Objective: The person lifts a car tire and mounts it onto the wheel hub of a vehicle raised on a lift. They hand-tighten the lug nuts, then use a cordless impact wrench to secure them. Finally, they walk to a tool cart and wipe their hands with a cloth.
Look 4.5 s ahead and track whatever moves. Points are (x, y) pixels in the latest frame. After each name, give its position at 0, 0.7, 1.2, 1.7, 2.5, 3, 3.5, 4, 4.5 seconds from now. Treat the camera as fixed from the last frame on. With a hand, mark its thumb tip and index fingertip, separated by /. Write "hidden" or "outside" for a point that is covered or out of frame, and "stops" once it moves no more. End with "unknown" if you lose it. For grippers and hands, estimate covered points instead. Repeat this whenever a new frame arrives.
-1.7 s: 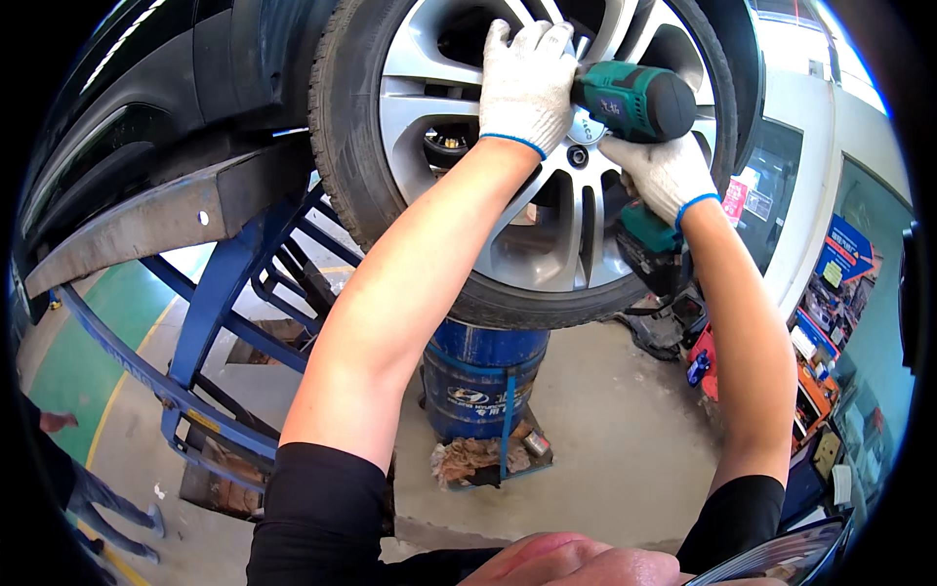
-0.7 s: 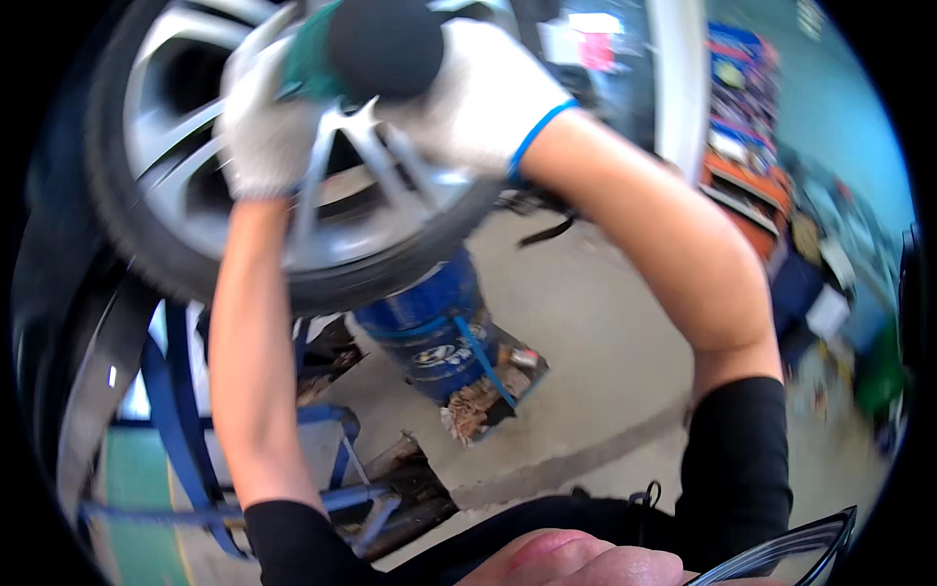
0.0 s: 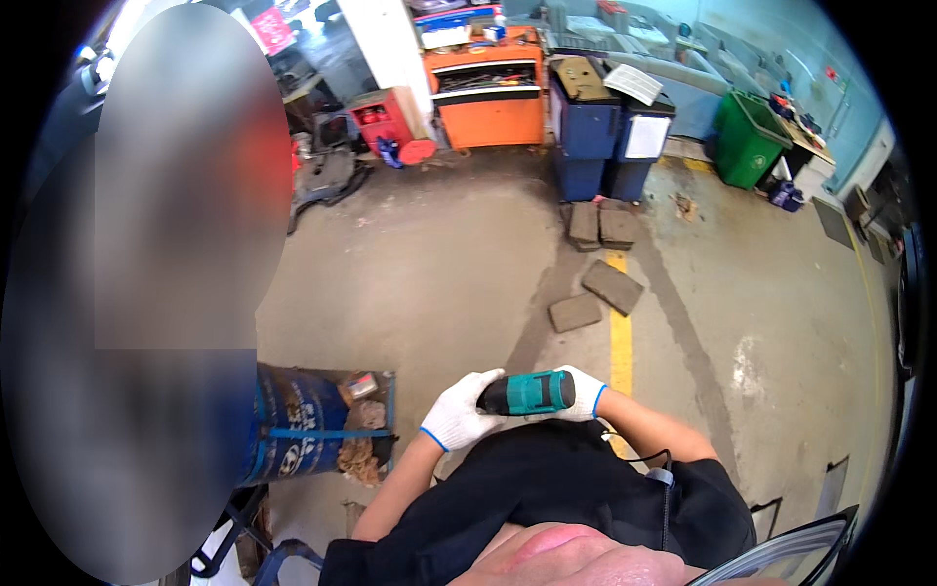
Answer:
green cordless impact wrench: (529, 393) (541, 171) (522, 69) (520, 8) (518, 18) hidden hidden hidden hidden
small metal socket: hidden hidden hidden (441, 134) (469, 166) hidden hidden hidden hidden
left hand: (502, 415)/(501, 371) (517, 176)/(524, 159) (437, 104)/(436, 103) (449, 132)/(448, 136) (473, 161)/(471, 170) (508, 212)/(517, 225) (635, 273)/(639, 273) (630, 384)/(627, 383) (683, 550)/(680, 544)
right hand: (531, 417)/(526, 401) (539, 185)/(535, 175) (509, 76)/(509, 68) (513, 9)/(518, 5) (515, 21)/(524, 23) (452, 140)/(441, 140) (436, 271)/(429, 271) (496, 526)/(485, 531) (517, 541)/(511, 531)

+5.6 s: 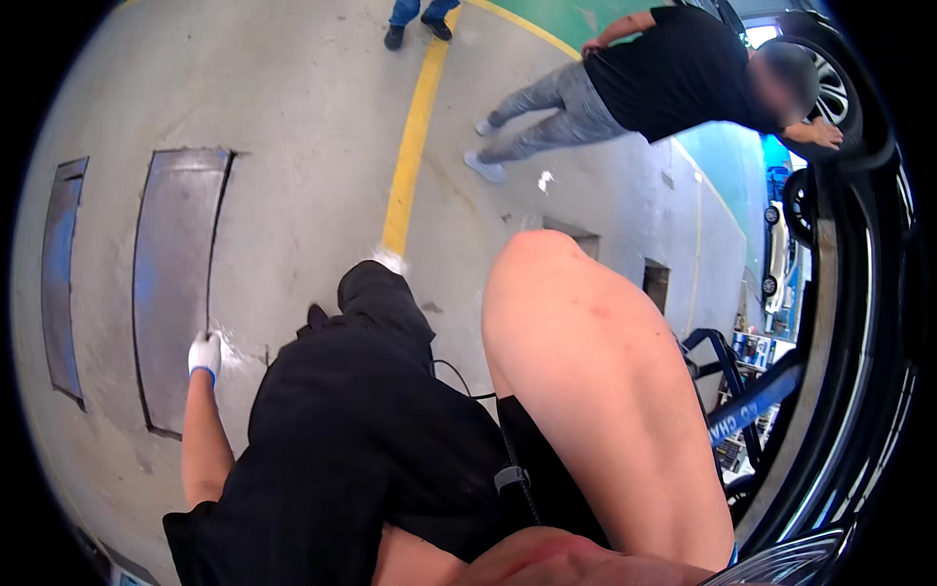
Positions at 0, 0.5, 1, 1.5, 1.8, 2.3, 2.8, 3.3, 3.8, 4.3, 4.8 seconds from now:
left hand: (214, 331)/(212, 332) (218, 178)/(212, 188) (195, 57)/(189, 66) outside outside outside outside outside outside outside outside
right hand: (766, 444)/(719, 484) outside (379, 15)/(385, 27) outside outside outside outside outside outside outside outside

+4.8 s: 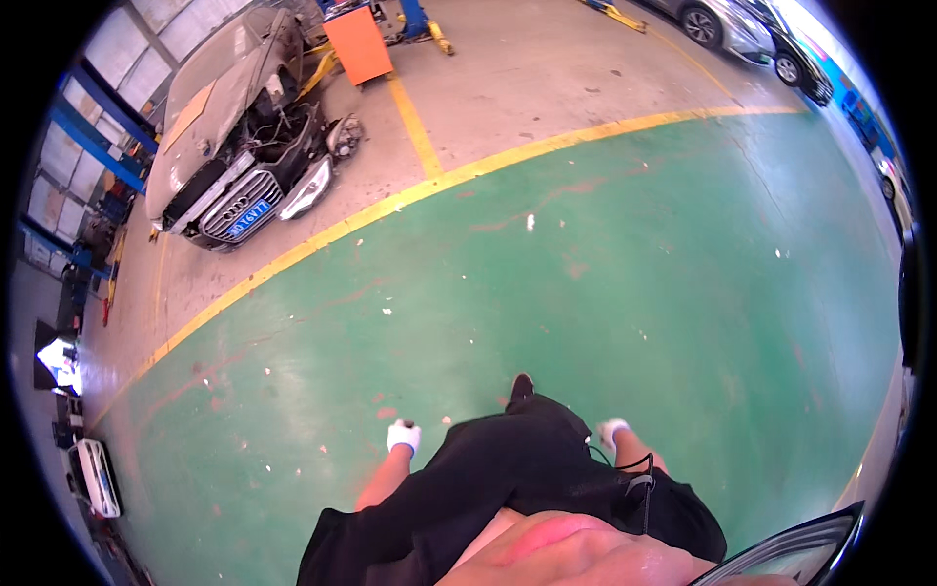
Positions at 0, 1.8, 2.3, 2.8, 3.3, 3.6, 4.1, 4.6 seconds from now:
small metal socket: (407, 423) (358, 85) (332, 24) (322, 11) (326, 11) (328, 11) hidden hidden
left hand: (415, 426)/(411, 423) (364, 82)/(361, 87) (335, 22)/(333, 25) (325, 9)/(325, 11) (328, 13)/(328, 15) (329, 12)/(329, 13) outside outside
right hand: (598, 439)/(599, 440) (458, 70)/(464, 72) (415, 32)/(418, 34) (391, 29)/(393, 33) (375, 34)/(377, 38) (375, 28)/(376, 32) (381, 14)/(386, 16) outside

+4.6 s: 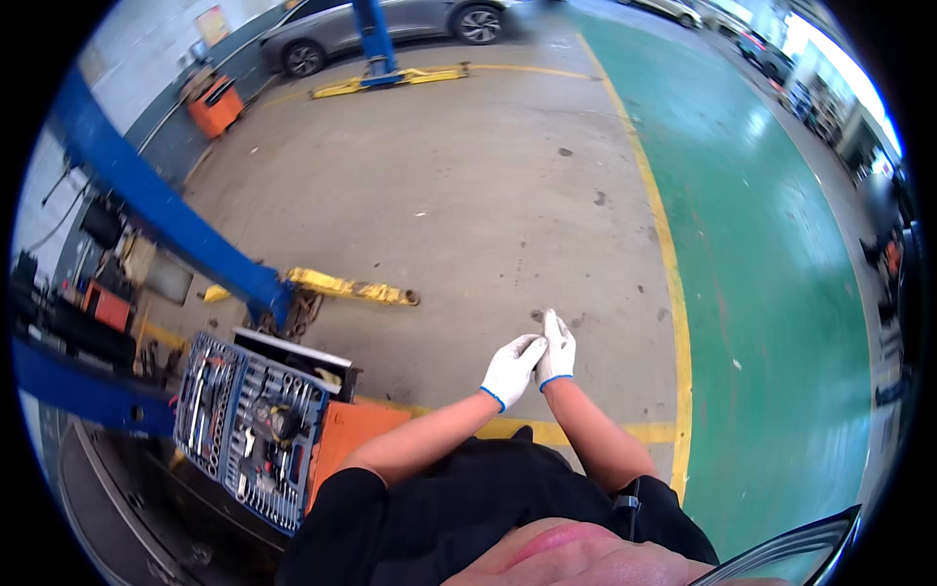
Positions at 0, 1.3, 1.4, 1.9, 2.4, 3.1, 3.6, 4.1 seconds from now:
pair of white work gloves: hidden (525, 322) (502, 306) (520, 335) (485, 339) (377, 358) (278, 385) (251, 414)
left hand: (542, 343)/(548, 340) (515, 326)/(510, 312) (516, 328)/(498, 303) (521, 357)/(524, 330) (459, 321)/(462, 315) (363, 345)/(375, 356) (258, 377)/(274, 383) (225, 415)/(223, 448)
right hand: (550, 312)/(539, 314) (552, 300)/(555, 312) (558, 307)/(548, 323) (534, 310)/(512, 319) (464, 332)/(456, 321) (384, 349)/(367, 349) (293, 389)/(280, 377) (387, 267)/(373, 268)

